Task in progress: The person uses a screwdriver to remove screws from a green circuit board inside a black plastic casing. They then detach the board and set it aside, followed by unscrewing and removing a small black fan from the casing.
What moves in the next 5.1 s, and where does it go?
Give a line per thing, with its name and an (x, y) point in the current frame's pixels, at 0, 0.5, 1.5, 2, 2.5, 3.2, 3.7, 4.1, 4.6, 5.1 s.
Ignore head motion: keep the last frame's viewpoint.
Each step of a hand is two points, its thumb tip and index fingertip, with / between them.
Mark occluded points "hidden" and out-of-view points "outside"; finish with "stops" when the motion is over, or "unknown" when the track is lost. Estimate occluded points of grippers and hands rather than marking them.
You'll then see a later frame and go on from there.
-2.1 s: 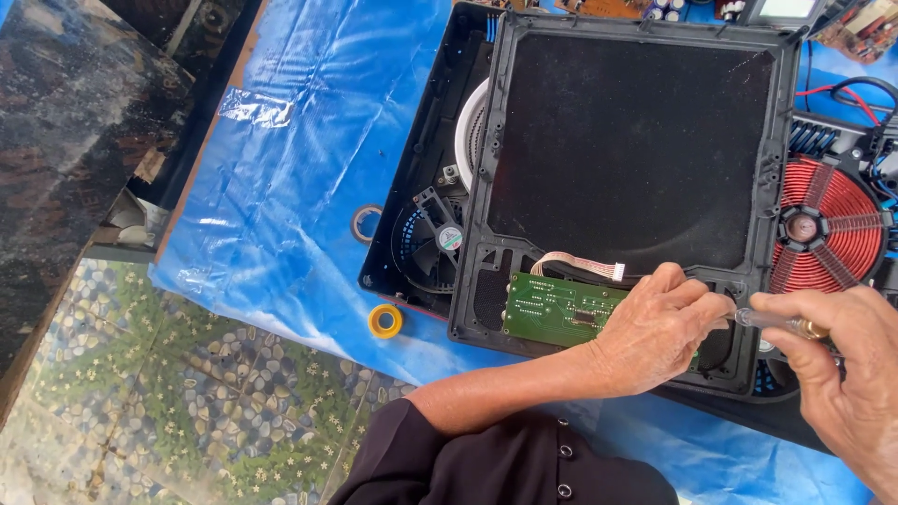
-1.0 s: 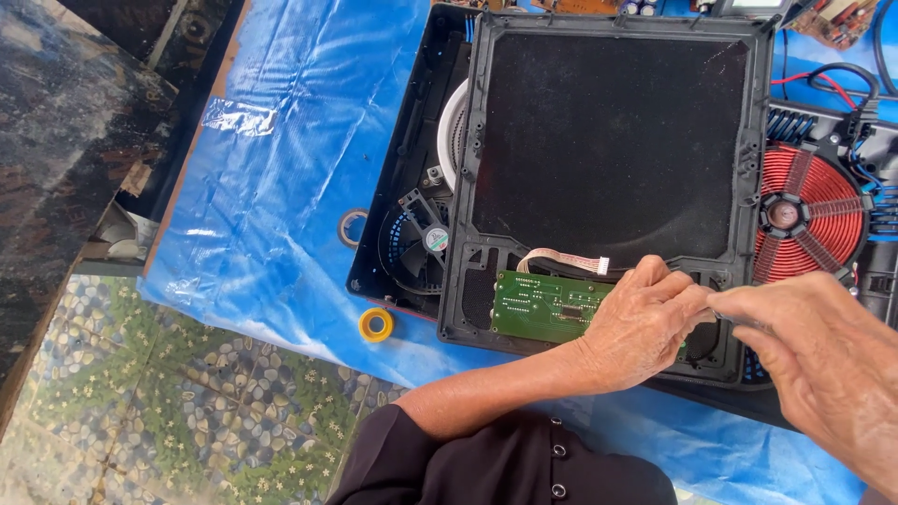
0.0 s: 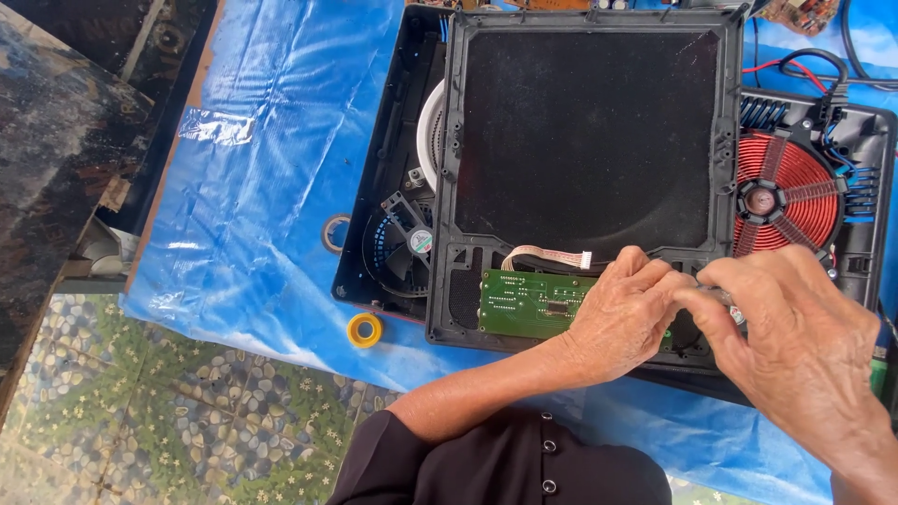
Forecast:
black plastic cooktop cover with green circuit board: (584, 188) (584, 188) (584, 188) (584, 188) (584, 188) (591, 187) (590, 183) (588, 185) (588, 180) (604, 183)
clear-handled screwdriver with brass cap: (716, 302) (699, 292) (718, 306) (809, 328) (764, 345) (766, 344) (778, 330) (779, 313) (793, 311) (773, 317)
left hand: (669, 290)/(690, 291) (667, 291)/(696, 277) (662, 284)/(668, 294) (666, 289)/(665, 302) (660, 296)/(661, 301) (655, 314)/(674, 287) (645, 325)/(666, 297) (640, 326)/(666, 300) (647, 335)/(662, 308) (649, 327)/(671, 303)
right hand: (684, 293)/(715, 271) (673, 279)/(704, 276) (684, 305)/(715, 291) (779, 306)/(775, 283) (690, 305)/(684, 288) (700, 313)/(679, 288) (691, 297)/(679, 288) (677, 288)/(691, 299) (686, 275)/(696, 282) (675, 290)/(690, 308)

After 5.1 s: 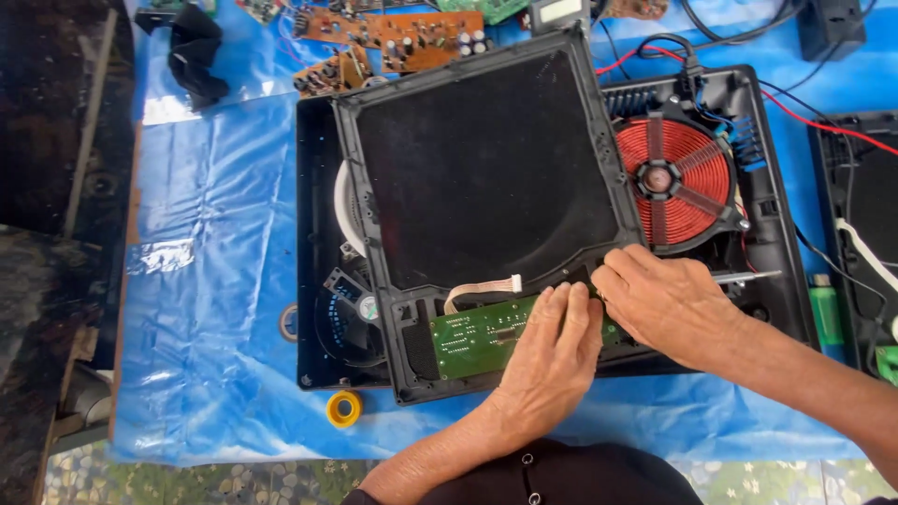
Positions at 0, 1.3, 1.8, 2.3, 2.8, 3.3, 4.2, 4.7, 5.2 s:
left hand: (583, 328)/(595, 300) (581, 329)/(596, 299) (586, 324)/(598, 300) (578, 328)/(594, 298) (582, 334)/(598, 299) (601, 344)/(598, 305) stops
right hand: (607, 282)/(623, 295) (606, 278)/(630, 293) (614, 281)/(628, 297) (601, 281)/(627, 287) (608, 281)/(625, 292) (606, 284)/(620, 276) (596, 284)/(615, 274) (599, 276)/(614, 281) (600, 278)/(614, 283)

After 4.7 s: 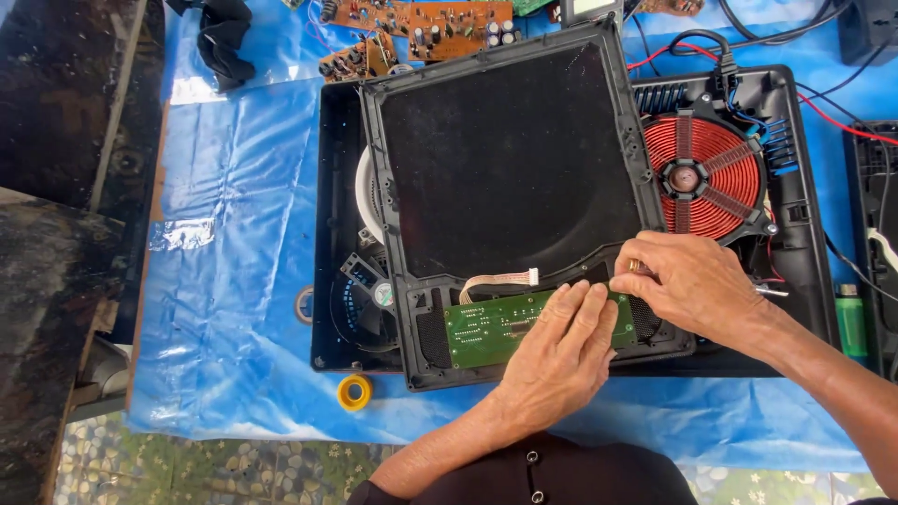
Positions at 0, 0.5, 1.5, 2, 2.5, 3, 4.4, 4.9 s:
clear-handled screwdriver with brass cap: (711, 279) (710, 282) (709, 285) (704, 291) (726, 297) (735, 304) (749, 321) (746, 327)
right hand: (616, 277)/(630, 283) (616, 279)/(630, 285) (611, 279)/(630, 281) (617, 280)/(629, 278) (624, 290)/(629, 282) (632, 299)/(622, 280) (650, 319)/(622, 277) (644, 320)/(624, 279)

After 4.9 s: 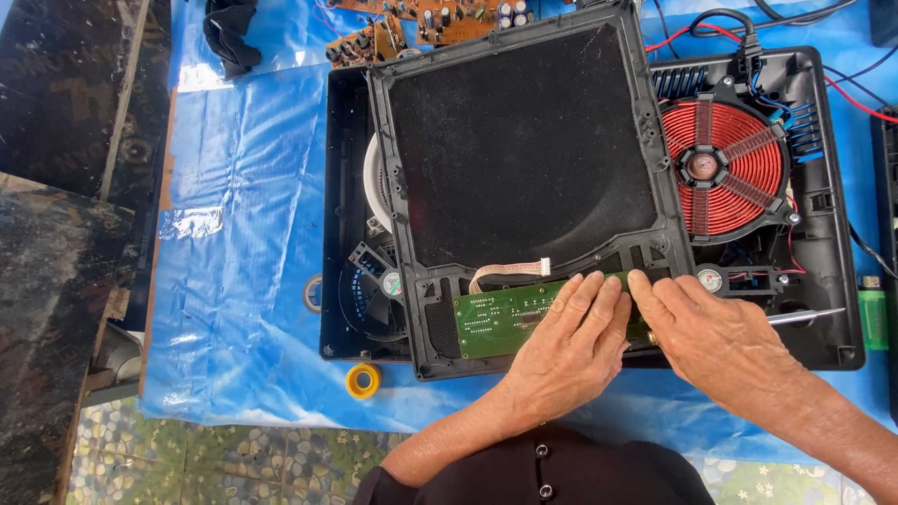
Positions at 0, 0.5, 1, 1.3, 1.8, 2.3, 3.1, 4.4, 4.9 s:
clear-handled screwdriver with brass cap: (765, 321) (760, 313) (770, 304) (776, 306) (754, 311) (737, 306) (760, 270) (717, 224) (739, 244)
left hand: (624, 334)/(628, 294) (613, 329)/(627, 294) (624, 338)/(627, 299) (625, 331)/(631, 291) (626, 291)/(631, 268) (624, 289)/(636, 264) (541, 290)/(536, 246) (398, 189)/(374, 166) (398, 175)/(408, 171)
right hand: (658, 313)/(639, 271) (658, 329)/(635, 272) (671, 288)/(653, 268) (729, 317)/(708, 285) (719, 318)/(703, 297) (708, 312)/(694, 301) (720, 262)/(732, 246) (679, 232)/(679, 202) (678, 238)/(680, 216)

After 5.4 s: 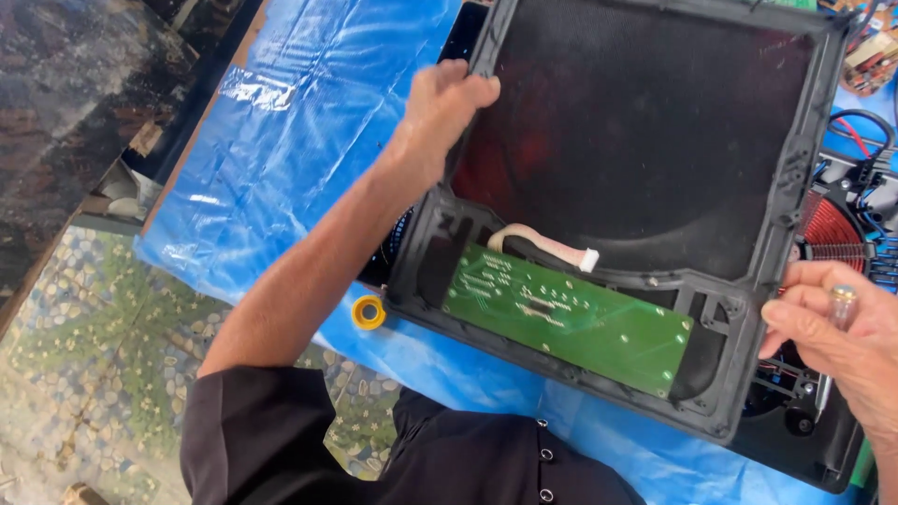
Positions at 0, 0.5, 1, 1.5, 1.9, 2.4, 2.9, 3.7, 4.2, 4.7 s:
black plastic cooktop cover with green circuit board: (617, 185) (390, 116) (198, 110) (206, 152) (234, 141) (260, 147) (272, 146) (276, 145) (257, 136) (257, 136)
clear-handled screwdriver with brass cap: (842, 316) (599, 246) (428, 224) (364, 238) (362, 231) (350, 202) (383, 135) (396, 187) (422, 143) (447, 147)
left hand: (494, 89)/(454, 68) (238, 31)/(218, 20) (25, 54)/(19, 49) (76, 88)/(71, 111) (125, 78)/(104, 96) (173, 92)/(165, 96) (202, 82)/(187, 82) (198, 82)/(177, 68) (345, 112)/(350, 106) (372, 144)/(367, 141)
right hand: (767, 303)/(770, 281) (547, 203)/(532, 195) (370, 192)/(360, 168) (310, 220)/(316, 203) (319, 207)/(336, 183) (293, 176)/(306, 131) (379, 145)/(372, 129) (355, 218)/(358, 207) (338, 148)/(345, 132) (372, 147)/(384, 138)

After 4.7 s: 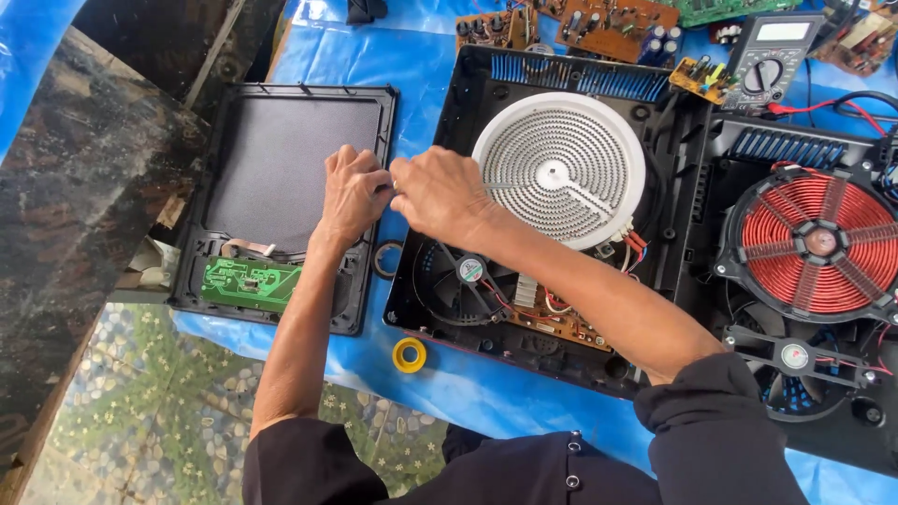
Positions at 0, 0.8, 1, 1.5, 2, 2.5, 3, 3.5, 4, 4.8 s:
black plastic cooktop cover with green circuit board: (289, 205) (290, 206) (289, 209) (290, 214) (300, 214) (296, 216) (311, 220) (323, 222) (327, 225) (318, 222)
clear-handled screwdriver with brass cap: (470, 187) (405, 223) (400, 229) (419, 214) (440, 153) (406, 177) (419, 184) (429, 192) (415, 171) (482, 163)
dark gray tape roll: (390, 260) hidden hidden hidden (367, 180) (353, 219) (365, 229) (375, 235) (377, 217) (382, 183)
left hand: (392, 191)/(387, 189) (317, 170)/(319, 171) (263, 174)/(264, 178) (171, 202)/(175, 201) (193, 181)/(199, 182) (200, 179)/(205, 176) (219, 174)/(222, 171) (232, 179)/(235, 177) (242, 183)/(242, 182) (236, 180)/(234, 177)
right hand: (398, 198)/(408, 187) (381, 266)/(383, 256) (376, 266)/(377, 263) (366, 261)/(366, 227) (368, 198)/(384, 176) (335, 237)/(367, 209) (348, 245)/(383, 218) (358, 254)/(393, 226) (367, 221)/(386, 203) (415, 200)/(410, 178)

